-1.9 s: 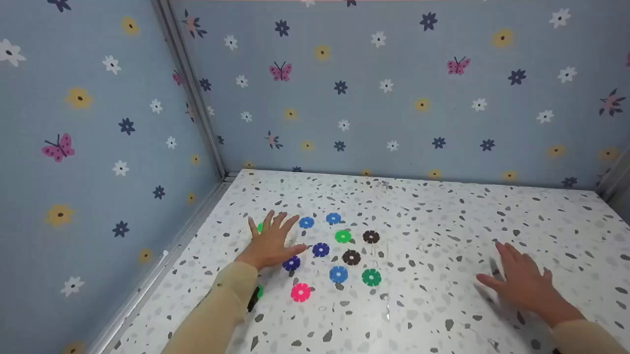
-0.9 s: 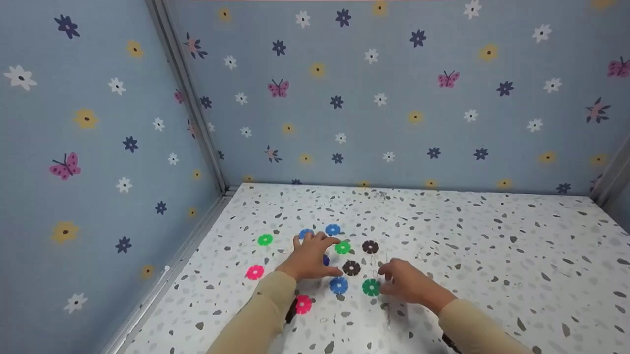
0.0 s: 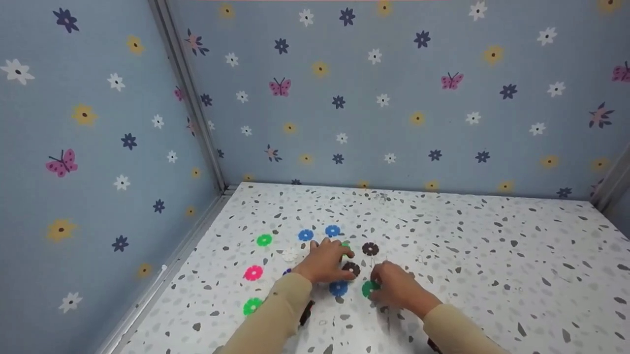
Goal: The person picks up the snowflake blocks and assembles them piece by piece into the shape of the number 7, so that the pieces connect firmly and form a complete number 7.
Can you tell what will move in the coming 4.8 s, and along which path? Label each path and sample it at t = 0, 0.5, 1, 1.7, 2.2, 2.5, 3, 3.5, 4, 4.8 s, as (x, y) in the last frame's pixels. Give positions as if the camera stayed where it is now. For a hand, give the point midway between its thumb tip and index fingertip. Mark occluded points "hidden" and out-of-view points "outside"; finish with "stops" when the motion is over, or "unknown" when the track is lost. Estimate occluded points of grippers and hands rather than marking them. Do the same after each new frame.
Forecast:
dark green snowflake block: (369, 289) (380, 282) (393, 274) (396, 273) (393, 273) (396, 273) (402, 276) stops
brown snowflake block: (351, 269) (352, 270) (352, 269) (371, 264) (380, 269) (384, 269) (392, 272) stops
dark blue snowflake block: (321, 262) (321, 262) (321, 262) (321, 262) (321, 262) (321, 262) (321, 262) (321, 262) (324, 261) (346, 258)
left hand: (347, 262) (348, 262) (347, 264) (361, 259) (369, 264) (373, 266) (381, 270) (369, 259) (318, 254) (337, 248)
right hand: (363, 285) (375, 274) (391, 269) (393, 267) (389, 267) (392, 266) (397, 268) stops

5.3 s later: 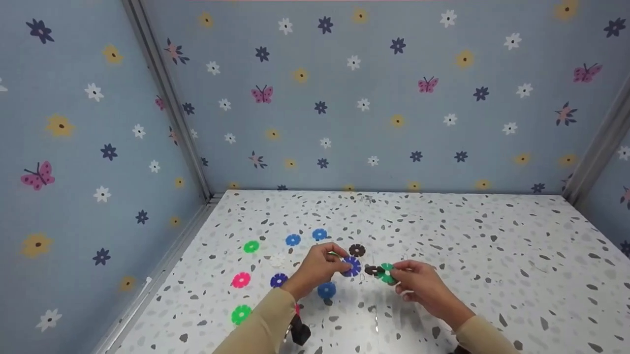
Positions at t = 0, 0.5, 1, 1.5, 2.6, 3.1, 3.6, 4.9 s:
dark blue snowflake block: (350, 265) (356, 272) (360, 274) (364, 277) (368, 266) stops
light blue snowflake block: (326, 290) (326, 290) (326, 290) hidden (328, 290) (327, 289) (330, 277) (350, 269)
left hand: (342, 257) (349, 263) (352, 266) (357, 267) (327, 280) (321, 284) (325, 270) (338, 264)

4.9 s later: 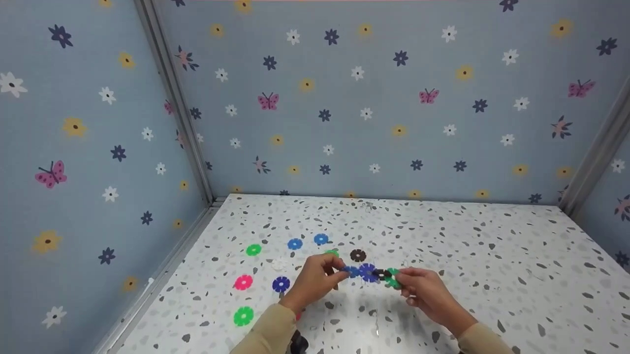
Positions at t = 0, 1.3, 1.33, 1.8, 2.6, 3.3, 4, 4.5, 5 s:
dark blue snowflake block: (281, 284) (281, 284) (281, 284) (281, 284) (281, 284) (282, 286) (288, 278) (314, 272) (330, 275)
left hand: (340, 268) (348, 275) (348, 275) (345, 258) (292, 251) (279, 278) (283, 276) (307, 264) (324, 266)

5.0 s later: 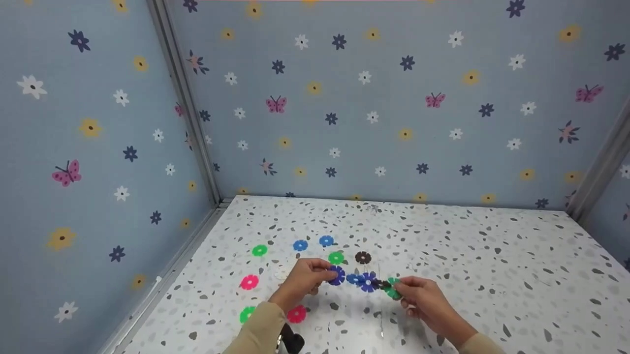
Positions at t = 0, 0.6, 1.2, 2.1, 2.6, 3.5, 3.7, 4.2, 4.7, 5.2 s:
dark green snowflake block: (393, 288) (394, 294) (395, 292) (389, 311) (396, 301) (399, 296) (399, 294) (393, 293) stops
brown snowflake block: (381, 285) (383, 290) (383, 290) (380, 302) (389, 290) (394, 284) (395, 282) (389, 281) stops
dark blue snowflake block: (368, 282) (369, 287) (369, 287) (368, 290) (381, 276) (388, 271) (389, 267) (384, 267) (385, 264) (388, 263)
light blue snowflake block: (354, 279) (356, 283) (357, 284) (358, 281) (375, 267) (383, 260) (385, 256) (381, 256) (382, 253) (386, 251)
dark blue snowflake block: (336, 275) (343, 279) (346, 280) (349, 273) (368, 256) (378, 249) (381, 245) (377, 245) (379, 241) (386, 240)
pink snowflake block: (296, 314) (296, 314) (296, 314) (296, 314) (296, 314) (302, 312) (314, 304) (343, 295) (371, 293) (377, 290)
left hand: (329, 267) (337, 271) (338, 272) (338, 263) (309, 288) (298, 301) (310, 295) (340, 287) (364, 287) (366, 284)
right hand: (386, 281) (388, 288) (389, 285) (381, 304) (388, 296) (392, 289) (392, 288) (388, 285) stops

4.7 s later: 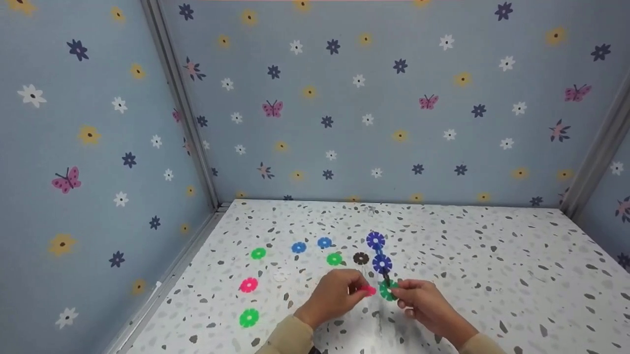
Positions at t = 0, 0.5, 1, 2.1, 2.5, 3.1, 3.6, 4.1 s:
dark blue snowflake block: (382, 264) (385, 262) (384, 263) (394, 264) (394, 266) (396, 266) (394, 262) (393, 258)
light blue snowflake block: (379, 253) (383, 251) (382, 252) (394, 253) (393, 254) (395, 254) (393, 251) (393, 247)
dark blue snowflake block: (375, 240) (382, 239) (380, 239) (393, 241) (392, 243) (394, 242) (392, 239) (392, 235)
pink snowflake block: (368, 291) (374, 288) (378, 289) (383, 289) (382, 290) (385, 291) (384, 289) (382, 285)
white snowflake block: (283, 268) (283, 268) (283, 268) (283, 268) (283, 268) (284, 268) (293, 267) (319, 265)
left hand: (362, 286) (364, 284) (367, 284) (326, 268) (285, 263) (277, 268) (288, 264) (314, 260)

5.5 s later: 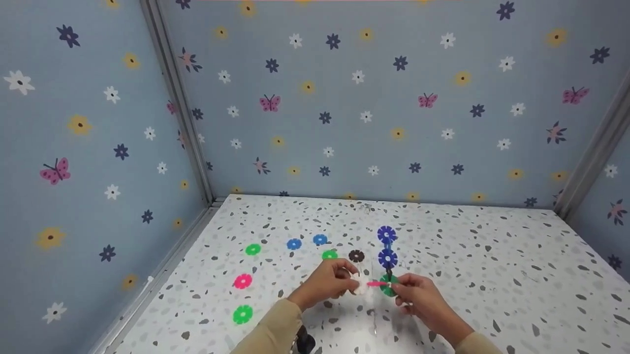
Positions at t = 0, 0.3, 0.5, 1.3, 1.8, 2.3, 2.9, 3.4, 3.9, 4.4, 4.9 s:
pink snowflake block: (242, 281) (242, 281) (242, 281) (242, 281) (242, 281) (244, 282) (263, 276) (289, 272) (324, 278) (343, 280) (352, 285)
left hand: (352, 274) (354, 274) (354, 276) (282, 260) (246, 271) (236, 275) (259, 268) (286, 266) (319, 274) (335, 276) (344, 280)

